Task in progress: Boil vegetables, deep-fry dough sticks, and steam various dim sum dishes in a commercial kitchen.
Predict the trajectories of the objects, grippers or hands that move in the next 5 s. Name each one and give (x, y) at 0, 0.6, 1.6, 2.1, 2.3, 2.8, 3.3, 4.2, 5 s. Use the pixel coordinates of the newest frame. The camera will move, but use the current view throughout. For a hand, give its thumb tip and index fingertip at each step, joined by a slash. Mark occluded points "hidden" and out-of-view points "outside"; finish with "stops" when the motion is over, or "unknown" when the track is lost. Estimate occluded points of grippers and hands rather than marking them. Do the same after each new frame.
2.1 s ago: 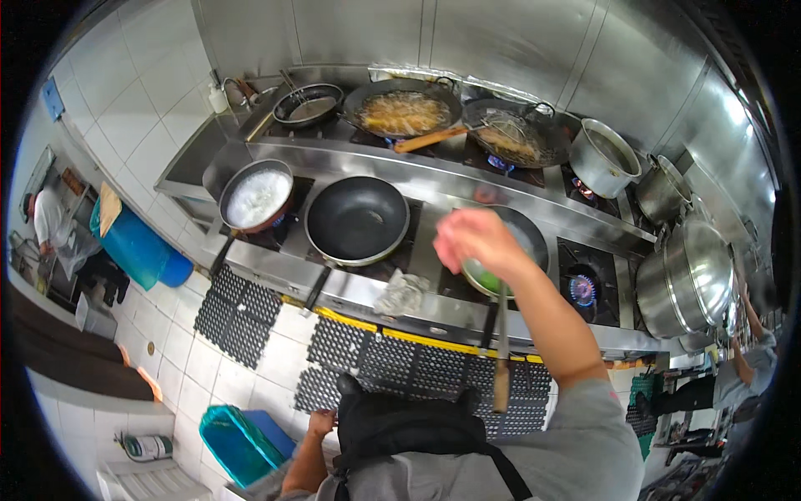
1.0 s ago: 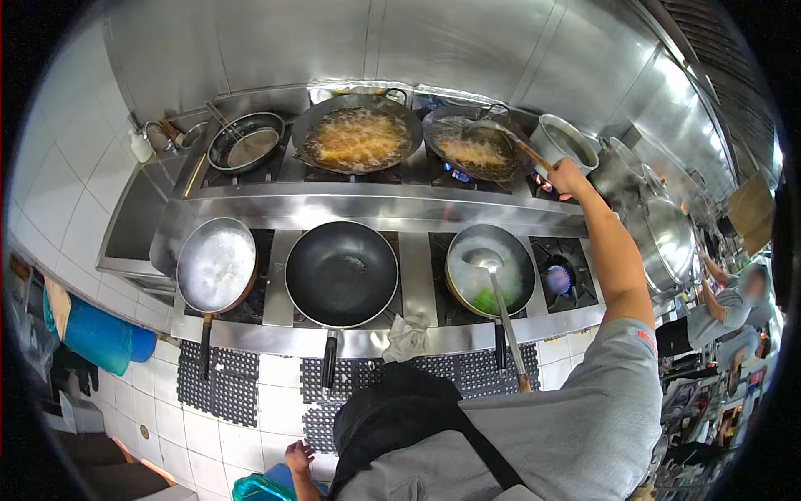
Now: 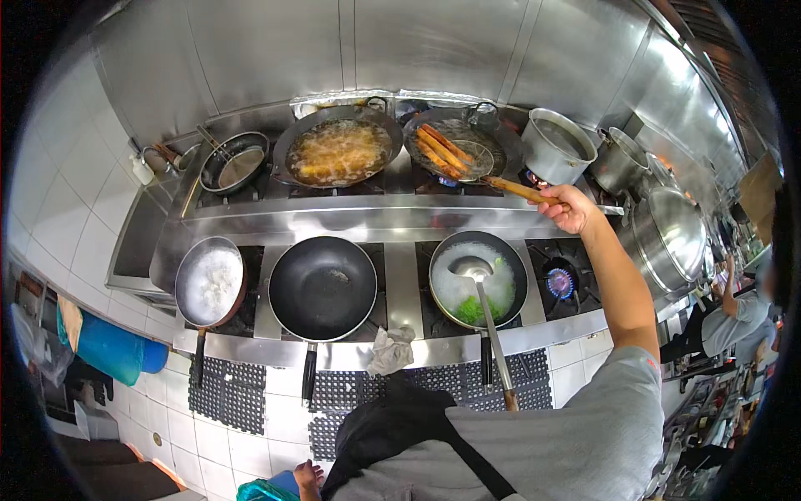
wire skimmer with wooden handle: (488, 179) (478, 170) (498, 155) (506, 149) (514, 156) (539, 130) (541, 130) (553, 107) (544, 111)
bunch of fried dough sticks: (443, 150) (449, 137) (463, 125) (471, 120) (475, 124) (487, 93) (478, 134) (471, 152) (439, 145)
steel bowl with strainer insert: hidden hidden hidden outside (306, 357) (464, 158) (456, 141) (474, 163) (455, 168)
left hand: (307, 457)/(311, 459) (316, 470)/(315, 469) outside outside (285, 429)/(284, 424) (427, 154)/(424, 159) (417, 126)/(414, 131) (434, 143)/(431, 150) (403, 168)/(403, 173)
right hand: (543, 191)/(534, 201) (521, 192)/(514, 197) (504, 178)/(492, 164) (551, 164)/(542, 170) (563, 177)/(555, 180) (614, 163)/(598, 166) (629, 149)/(618, 152) (630, 196)/(627, 177) (606, 183)/(604, 169)

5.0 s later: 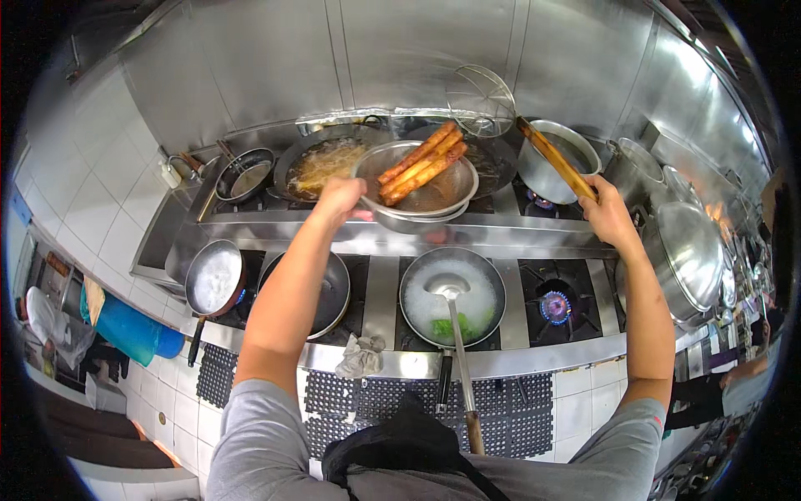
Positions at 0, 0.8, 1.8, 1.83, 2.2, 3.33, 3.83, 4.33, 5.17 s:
wire skimmer with wooden handle: (519, 121) (459, 151) (356, 138) (354, 134) (279, 160) (230, 171) stops
bunch of fried dough sticks: (422, 163) (169, 497) hidden hidden hidden hidden hidden hidden hidden
steel bowl with strainer insert: (416, 185) (192, 469) hidden hidden hidden hidden hidden hidden hidden
left hand: (363, 187)/(365, 192) (205, 491)/(209, 486) outside outside outside (237, 432)/(224, 425) (338, 484)/(333, 479) outside (353, 481)/(353, 483)
right hand: (583, 197)/(583, 181) (484, 188)/(459, 190) (344, 169)/(339, 166) (334, 176)/(332, 173) (259, 201)/(263, 200) (414, 444)/(416, 440) (456, 383)/(462, 379) (453, 375)/(456, 376) (511, 445)/(511, 446)

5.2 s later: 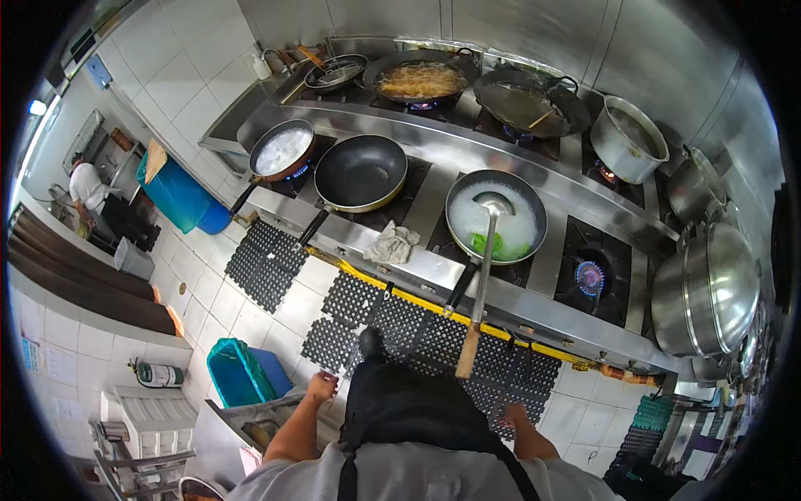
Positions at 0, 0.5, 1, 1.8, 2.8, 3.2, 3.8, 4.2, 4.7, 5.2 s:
left hand: (337, 377)/(335, 380) (310, 336)/(312, 334) (355, 309)/(349, 308) (337, 334)/(333, 333) (213, 211)/(214, 212) (216, 144)/(217, 145) (251, 98)/(257, 90) (289, 79)/(294, 69) (284, 93)/(291, 82) (250, 101)/(251, 92)
right hand: (499, 411)/(498, 412) (436, 402)/(438, 401) (424, 434)/(422, 436) (455, 435)/(459, 434) (341, 312)/(345, 317) (324, 301)/(320, 306) (246, 289)/(246, 292) (201, 265)/(198, 268) (191, 258)/(190, 261) (200, 282)/(199, 282)

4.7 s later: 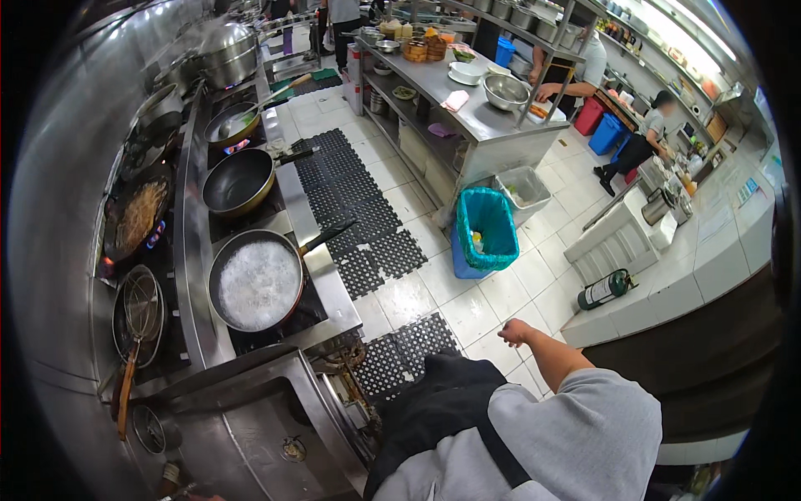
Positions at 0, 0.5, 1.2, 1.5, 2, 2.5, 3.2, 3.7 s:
left hand: (230, 500)/outside (247, 468)/(236, 487) (212, 148)/(189, 145) (251, 61)/(237, 55) (306, 10)/outside (258, 22)/(253, 15) (245, 10)/(243, 8) (219, 23)/(210, 25)
right hand: (500, 334)/(505, 338) (505, 329)/(509, 336) (457, 226)/(457, 233) (461, 213)/(465, 222) (386, 115)/(391, 123) (352, 47)/(351, 50) (368, 16)/(379, 16) (385, 14)/(388, 16)

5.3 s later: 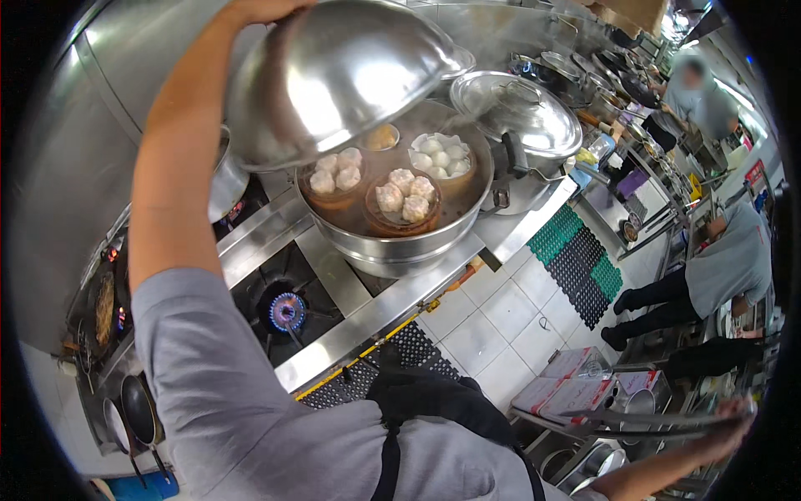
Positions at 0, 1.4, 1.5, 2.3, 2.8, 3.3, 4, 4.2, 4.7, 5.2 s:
domed steel steamer lid: (340, 81) (264, 121) stops
long metal tongs: (657, 423) (588, 212) (582, 158) (576, 103) (697, 450) hidden hidden outside (515, 119) (493, 116)
bamboo basket of dumplings: (403, 202) (403, 202) (403, 202) (429, 166) (550, 362) outside hidden hidden hidden hidden
left hand: outside/(296, 8) (226, 55)/(209, 56) (221, 67)/(211, 65) (319, 206)/(319, 177) (500, 395)/(536, 353) (506, 414)/(490, 419) (467, 444)/(476, 432) (433, 416)/(437, 401) (374, 354)/(375, 342) (374, 343)/(372, 333)

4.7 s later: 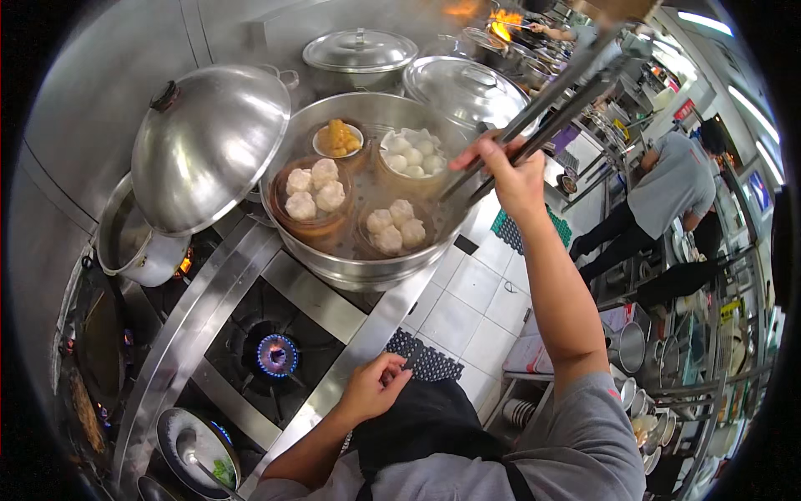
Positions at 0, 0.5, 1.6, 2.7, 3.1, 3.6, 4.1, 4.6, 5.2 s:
long metal tongs: (538, 119) (502, 113) hidden (640, 484) (567, 136) (408, 57) (650, 210) hidden hidden
bamboo basket of dumplings: (396, 229) (396, 225) outside hidden hidden hidden hidden hidden outside
bamboo basket of dumplings: (313, 195) (313, 195) (313, 195) (313, 195) (313, 195) (313, 194) (492, 224) outside outside
left hand: (409, 375)/(404, 363) (403, 365)/(397, 355) (511, 437)/(513, 432) (490, 454)/(489, 442) (431, 395)/(429, 380) (391, 379)/(388, 367) (432, 382)/(431, 370) (496, 434)/(498, 430) (513, 476)/(517, 470)
right hand: (481, 145)/(477, 151) (452, 151)/(456, 163) unknown

